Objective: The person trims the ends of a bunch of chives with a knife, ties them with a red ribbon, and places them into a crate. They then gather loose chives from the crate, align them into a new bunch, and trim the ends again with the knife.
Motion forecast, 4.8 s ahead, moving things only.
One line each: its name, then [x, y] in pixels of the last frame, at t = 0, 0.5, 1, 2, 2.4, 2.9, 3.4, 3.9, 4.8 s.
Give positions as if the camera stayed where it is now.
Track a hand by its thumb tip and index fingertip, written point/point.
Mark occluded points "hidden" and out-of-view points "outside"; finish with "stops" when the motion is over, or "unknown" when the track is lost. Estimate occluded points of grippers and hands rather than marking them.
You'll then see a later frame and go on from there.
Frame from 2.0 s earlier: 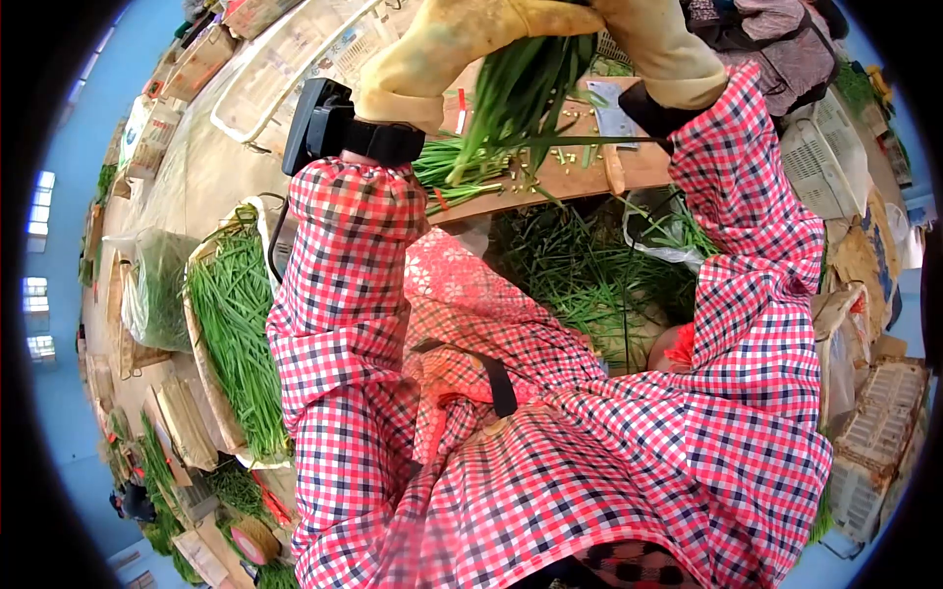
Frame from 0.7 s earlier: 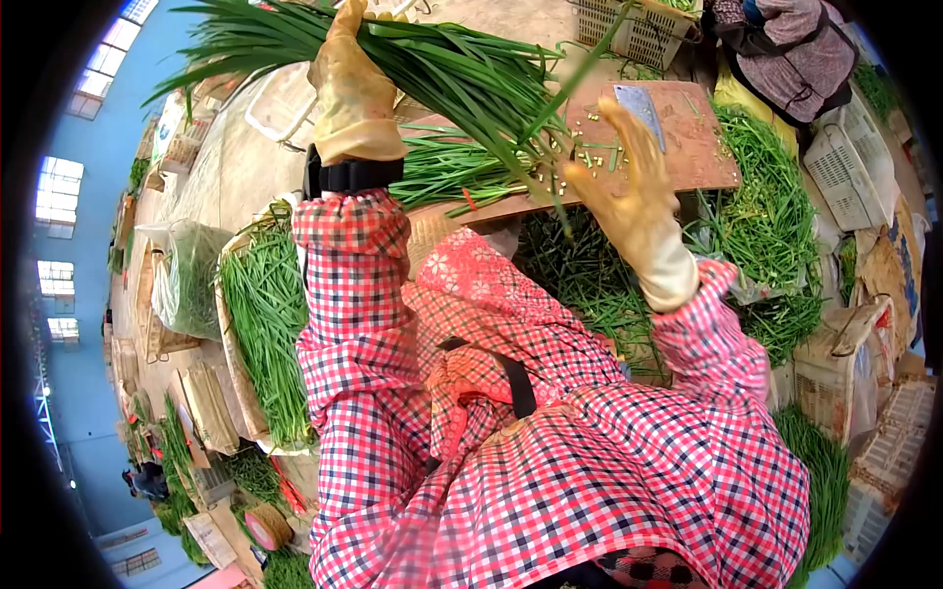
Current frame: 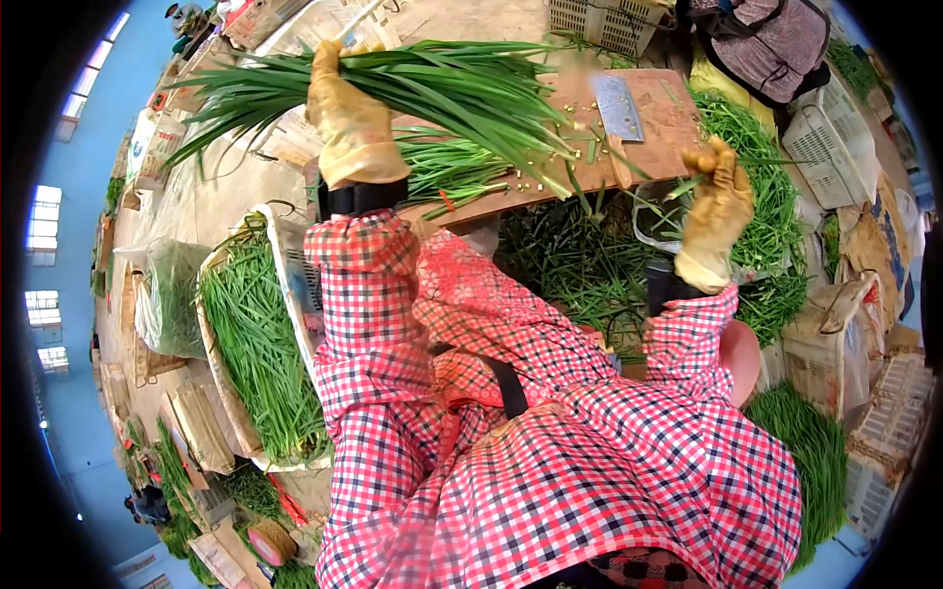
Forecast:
bunch of long green chives: [401, 85] [398, 99] [417, 116] [409, 136] [389, 162] [383, 171] [399, 181] [391, 184] [358, 211]
left hand: [320, 44]/[336, 48] [307, 56]/[327, 64] [312, 73]/[334, 73] [322, 88]/[339, 94] [295, 116]/[313, 113] [286, 126]/[303, 134] [302, 135]/[327, 143] [270, 147]/[294, 153] [271, 180]/[287, 176]
right hand: [731, 160]/[714, 142] [534, 181]/[533, 168] [560, 160]/[543, 131] [544, 146]/[545, 103] [601, 239]/[586, 198] [545, 233]/[549, 207] [576, 316]/[580, 309] [519, 214]/[516, 167] [492, 235]/[473, 209]

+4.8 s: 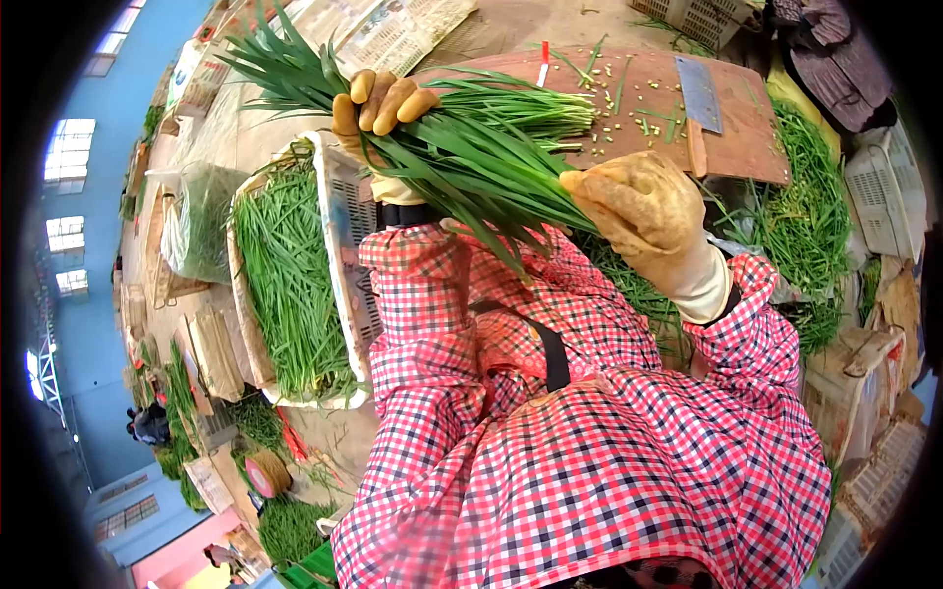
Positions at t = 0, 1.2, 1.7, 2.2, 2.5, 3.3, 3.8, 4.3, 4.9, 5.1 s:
bunch of long green chives: [430, 150] [413, 176] [406, 187] [419, 152] [435, 145] [425, 185] [427, 176] [437, 174] [434, 190] [431, 188]
left hand: [330, 103]/[351, 101] [291, 134]/[311, 116] [275, 146]/[291, 125] [324, 101]/[341, 90] [345, 99]/[357, 99] [348, 141]/[356, 136] [344, 145]/[355, 142] [365, 148]/[371, 144] [348, 153]/[358, 149] [348, 150]/[359, 147]
right hand: [582, 204]/[571, 173] [601, 267]/[598, 256] [591, 232]/[584, 223] [662, 244]/[660, 234] [588, 210]/[592, 184] [592, 237]/[589, 206] [524, 233]/[530, 216] [579, 253]/[580, 243] [521, 199]/[522, 194] [527, 203]/[528, 197]

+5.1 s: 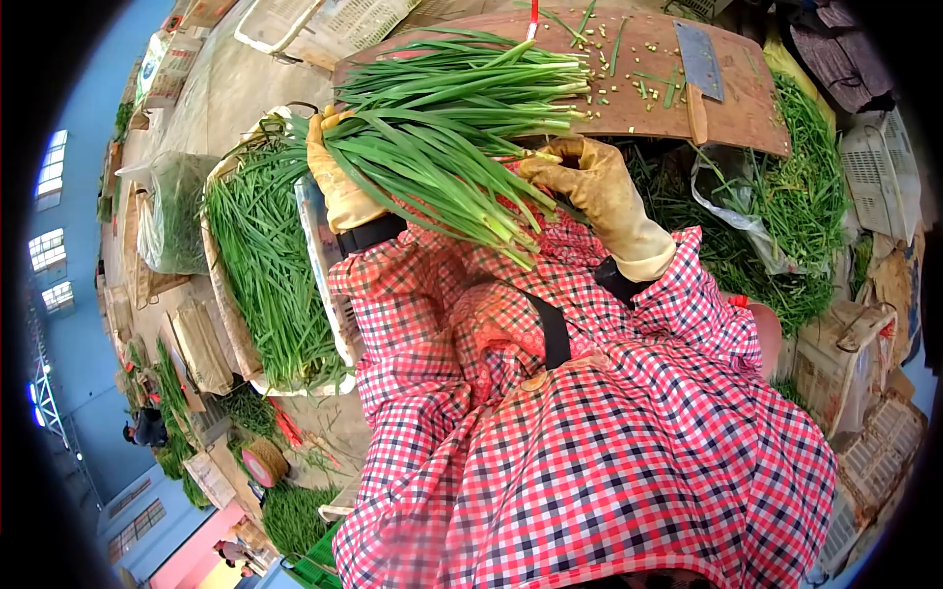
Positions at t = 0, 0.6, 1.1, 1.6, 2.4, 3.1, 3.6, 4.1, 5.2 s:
bunch of long green chives: [413, 155] [422, 157] [439, 157] [439, 150] [431, 147] [433, 151] [441, 149] [455, 149] [417, 159]
left hand: [318, 117]/[330, 114] [323, 113]/[343, 105] [348, 102]/[362, 101] [346, 106]/[360, 101] [339, 111]/[355, 104] [331, 100]/[345, 97] [348, 105]/[364, 102] [368, 99]/[381, 102] [304, 115]/[316, 123]
right hand: [526, 167]/[525, 160] [528, 180]/[522, 176] [562, 194]/[559, 193] [577, 187]/[573, 180] [564, 151]/[569, 120] [566, 160]/[557, 137] [567, 131]/[574, 116] [599, 135]/[605, 130] [557, 188]/[548, 173]

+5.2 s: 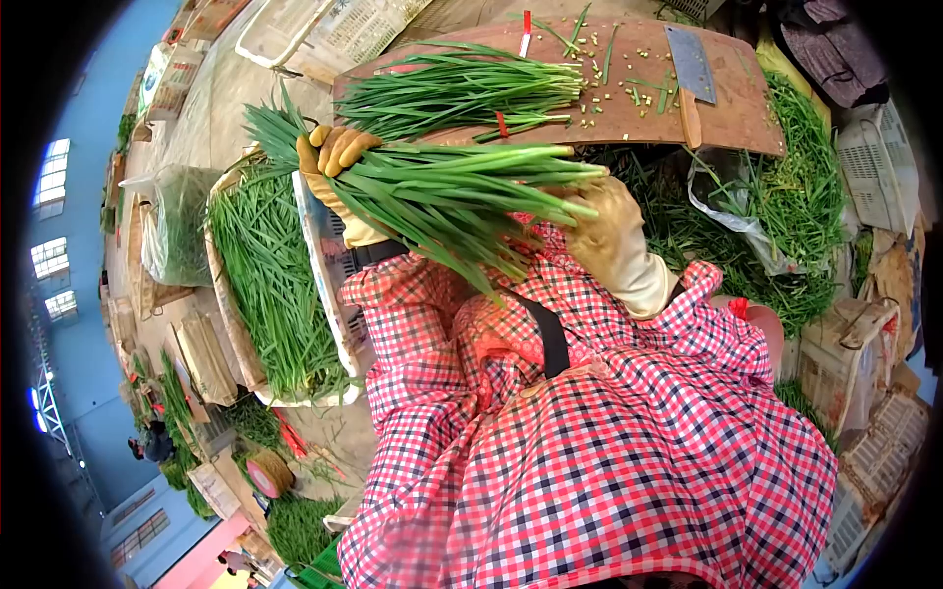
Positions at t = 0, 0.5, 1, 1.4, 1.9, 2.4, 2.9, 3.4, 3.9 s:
bunch of long green chives: [415, 184] [393, 217] [382, 251] [398, 210] [411, 177] [417, 163] [413, 170] [407, 168] [421, 173]
left hand: [299, 143]/[312, 151] [243, 215]/[259, 207] [246, 258]/[252, 266] [271, 159]/[283, 161] [301, 154]/[312, 144] [323, 144]/[337, 138] [337, 156]/[346, 157] [337, 160]/[347, 155] [386, 162]/[367, 152]
right hand: [556, 211]/[547, 196] [545, 228]/[533, 153] [577, 213]/[555, 196] [583, 204]/[576, 187] [563, 242]/[557, 179] [639, 252]/[635, 228] [514, 197]/[519, 184] [480, 211]/[483, 198] [531, 180]/[510, 165]

